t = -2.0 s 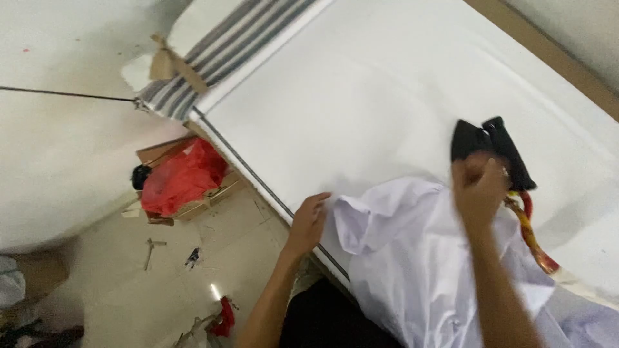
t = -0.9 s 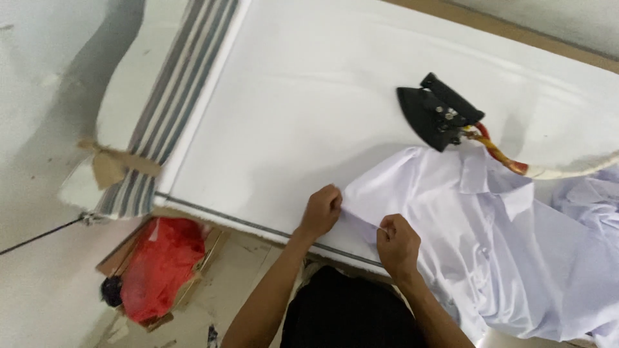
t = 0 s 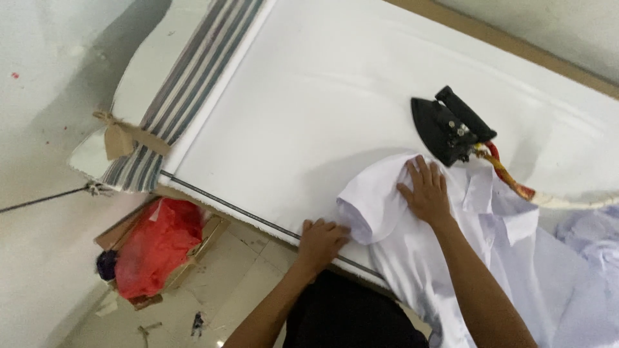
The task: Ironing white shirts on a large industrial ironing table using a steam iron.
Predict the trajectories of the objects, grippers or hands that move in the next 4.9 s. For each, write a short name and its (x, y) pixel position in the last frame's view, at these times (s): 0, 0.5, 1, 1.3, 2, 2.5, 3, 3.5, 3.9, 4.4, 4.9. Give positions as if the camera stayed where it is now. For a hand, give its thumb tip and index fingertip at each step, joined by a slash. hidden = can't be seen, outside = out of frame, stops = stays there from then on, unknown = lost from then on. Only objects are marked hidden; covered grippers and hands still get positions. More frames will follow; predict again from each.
black steam iron: (451, 128) (451, 128) (451, 128) (451, 128) (431, 127) (331, 176) (322, 196) (403, 141) (409, 227) (441, 117) (448, 90)
white short-sleeved collared shirt: (469, 256) (470, 250) (470, 249) (468, 241) (436, 217) (436, 233) (434, 225) (478, 259) (466, 256) (443, 218) (468, 239)
left hand: (348, 238)/(344, 232) (356, 247)/(349, 221) (367, 210)/(334, 186) (369, 207)/(336, 190) (351, 230)/(340, 227) (340, 243)/(330, 245) (362, 247)/(355, 230) (362, 183)/(357, 184) (412, 164)/(403, 158) (403, 145)/(399, 146) (411, 163)/(398, 159)
right hand: (398, 183)/(410, 162) (405, 185)/(414, 165) (398, 180)/(405, 157) (395, 178)/(398, 154) (434, 122)/(450, 136) (305, 163)/(329, 167) (296, 189)/(308, 178) (399, 130)/(417, 141) (414, 206)/(423, 222) (446, 89)/(457, 102) (521, 174)/(529, 165)

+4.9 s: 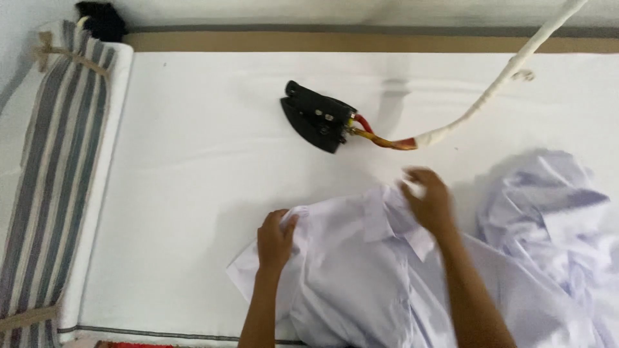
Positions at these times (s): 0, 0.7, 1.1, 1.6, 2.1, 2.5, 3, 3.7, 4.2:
white short-sleeved collared shirt: (372, 276) outside outside (286, 273) (295, 262) (286, 272) (290, 268) (290, 264) (291, 260)
left hand: (295, 216)/(287, 211) outside (59, 281)/(62, 298) (153, 259)/(144, 255) (178, 328)/(175, 328) (181, 316)/(175, 306) (284, 236)/(290, 211) (284, 265)/(282, 261) (280, 267)/(281, 267)
right hand: (402, 183)/(407, 171) outside (442, 267)/(481, 291) (410, 256)/(424, 252) (389, 323)/(396, 347) (356, 329)/(360, 330) (282, 332)/(288, 345) (283, 270)/(295, 272) (290, 269)/(293, 271)

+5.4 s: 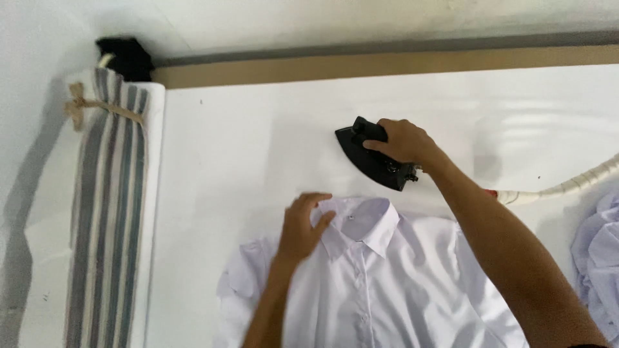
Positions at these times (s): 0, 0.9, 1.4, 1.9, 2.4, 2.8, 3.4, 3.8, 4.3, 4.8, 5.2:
black steam iron: (377, 155) (330, 228) (378, 259) (374, 314) outside (516, 208) (543, 175) (543, 175) (543, 175) (543, 175) (533, 220)
white short-sleeved collared shirt: (363, 285) (358, 310) (360, 318) (362, 319) (370, 325) (367, 303) (352, 269) (344, 252) (345, 254) (345, 244) (345, 244)
left hand: (333, 211)/(330, 197) (316, 256)/(307, 241) (346, 232)/(348, 230) (365, 241)/(346, 233) (362, 240)/(357, 225) (278, 235)/(261, 225) (238, 176)/(226, 173) (413, 227)/(416, 204) (474, 205)/(464, 199) (492, 232)/(480, 212) outside
right hand: (365, 146)/(379, 133) (302, 224)/(334, 215) (388, 278)/(402, 274) (356, 296)/(377, 286) outside/(393, 327) (495, 190)/(511, 196) (443, 149)/(450, 147) (495, 324)/(501, 292) outside (543, 255)/(534, 252) (532, 196)/(545, 195)

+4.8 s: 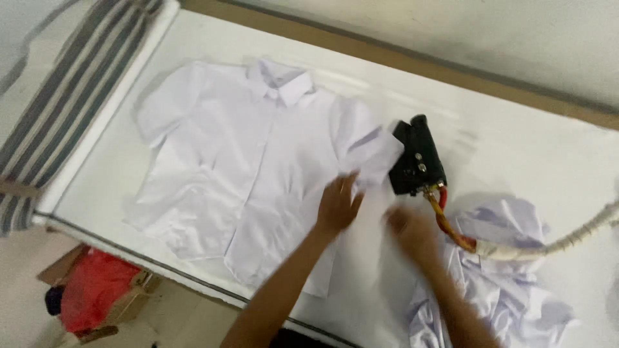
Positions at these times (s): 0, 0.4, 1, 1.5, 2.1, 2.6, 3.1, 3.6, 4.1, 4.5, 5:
black steam iron: (417, 158) (405, 202) (343, 229) (313, 305) (268, 313) (277, 315) (253, 269) (221, 288) (277, 227) (258, 287) (235, 295)
white short-sleeved collared shirt: (259, 174) (259, 174) (259, 174) (259, 174) (258, 175) (268, 177) (260, 173) (236, 173) stops
left hand: (363, 191)/(357, 171) (325, 306)/(324, 289) (320, 316)/(325, 297) (238, 296)/(245, 270) (237, 267)/(232, 265) (228, 257)/(222, 251) (210, 259)/(209, 266) (172, 249)/(177, 256) (234, 316)/(244, 284) (215, 287)/(211, 261) (184, 262)/(193, 252)
right hand: (392, 222)/(390, 221) (408, 179)/(423, 187) (331, 201)/(356, 202) (300, 283)/(320, 293) (244, 311)/(272, 288) (254, 314)/(272, 306) (228, 250)/(252, 246) (200, 275)/(219, 279) (271, 201)/(282, 220) (236, 292)/(257, 285) (208, 295)/(233, 298)

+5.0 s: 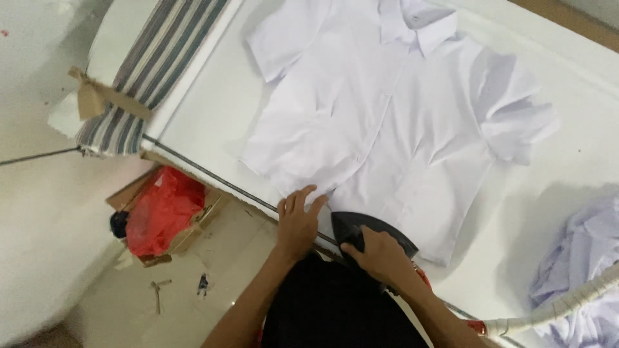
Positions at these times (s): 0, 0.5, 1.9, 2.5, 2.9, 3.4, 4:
black steam iron: (369, 247) (357, 245) (283, 186) (251, 164) (270, 108) (244, 143) (296, 149)
white short-sleeved collared shirt: (382, 126) (369, 118) (362, 112) (381, 123) (375, 109) (371, 118) (371, 118)
left hand: (311, 206)/(324, 197) (312, 201)/(322, 192) (240, 149)/(228, 153) (288, 51)/(273, 15) (253, 59)/(247, 54) (202, 132)/(207, 139) (332, 96)/(348, 75)
right hand: (342, 243)/(363, 250) (349, 234)/(364, 234) (257, 190)/(282, 182) (225, 166)/(248, 159) (259, 91)/(280, 90) (217, 132)/(240, 139) (288, 121)/(306, 140)

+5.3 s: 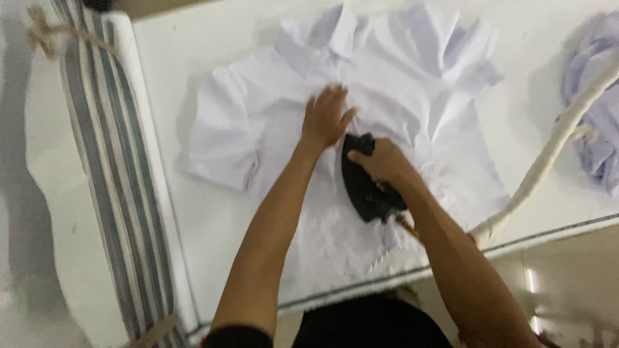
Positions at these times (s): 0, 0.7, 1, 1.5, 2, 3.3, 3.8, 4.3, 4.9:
black steam iron: (369, 178) (392, 260) (403, 183) (416, 214) (437, 234) (506, 89) stops
white short-sleeved collared shirt: (343, 145) (343, 145) (343, 145) (343, 145) (343, 145) (370, 269) outside outside outside
left hand: (354, 109)/(344, 88) (358, 111)/(344, 79) (404, 193)/(390, 175) (409, 144)/(410, 136) (429, 141)/(419, 116) (294, 247)/(281, 232) (504, 297)/(508, 295) outside outside
right hand: (351, 154)/(368, 167) (384, 243)/(399, 243) (417, 160)/(435, 167) (425, 211)/(431, 201) (485, 229)/(483, 219) (449, 209)/(456, 176) outside outside outside

